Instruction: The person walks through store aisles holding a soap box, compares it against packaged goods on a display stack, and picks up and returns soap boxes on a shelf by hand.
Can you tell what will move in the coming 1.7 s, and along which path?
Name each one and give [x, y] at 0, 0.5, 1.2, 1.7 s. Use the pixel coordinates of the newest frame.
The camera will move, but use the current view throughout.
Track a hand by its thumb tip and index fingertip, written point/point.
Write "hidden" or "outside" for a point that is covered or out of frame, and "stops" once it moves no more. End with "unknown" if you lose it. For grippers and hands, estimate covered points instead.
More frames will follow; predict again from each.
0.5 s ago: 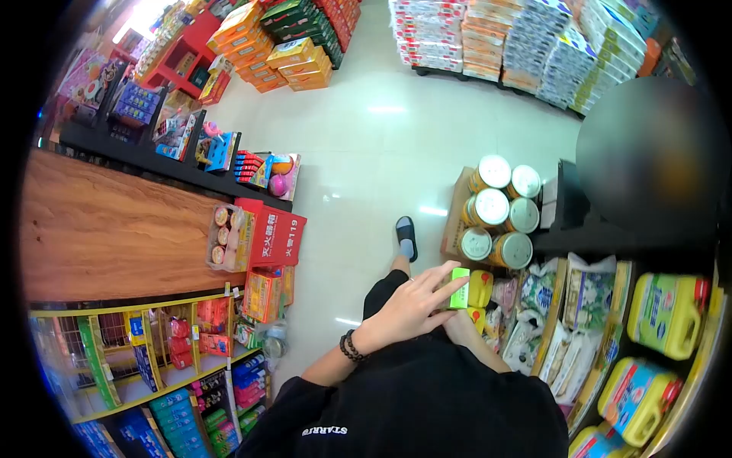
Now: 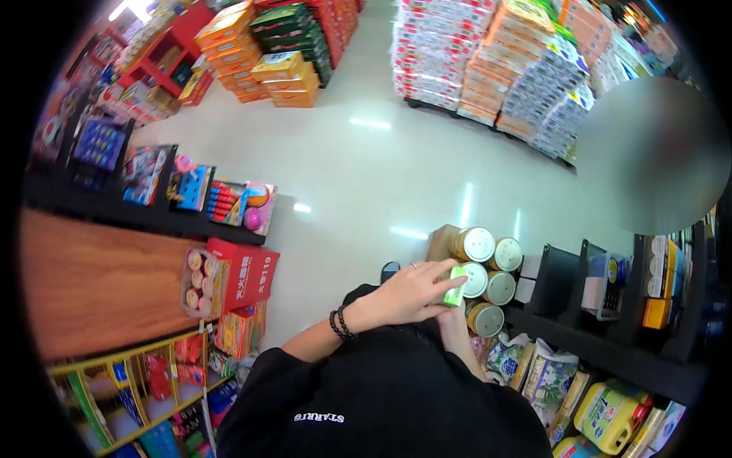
green soap box: [455, 286] [449, 209] [444, 90] [395, 59]
left hand: [444, 310]/[465, 278] [450, 216]/[464, 184] [448, 71]/[452, 52] [387, 59]/[389, 50]
right hand: [448, 278]/[437, 275] [447, 206]/[438, 201] [445, 108]/[440, 102] [412, 66]/[405, 61]

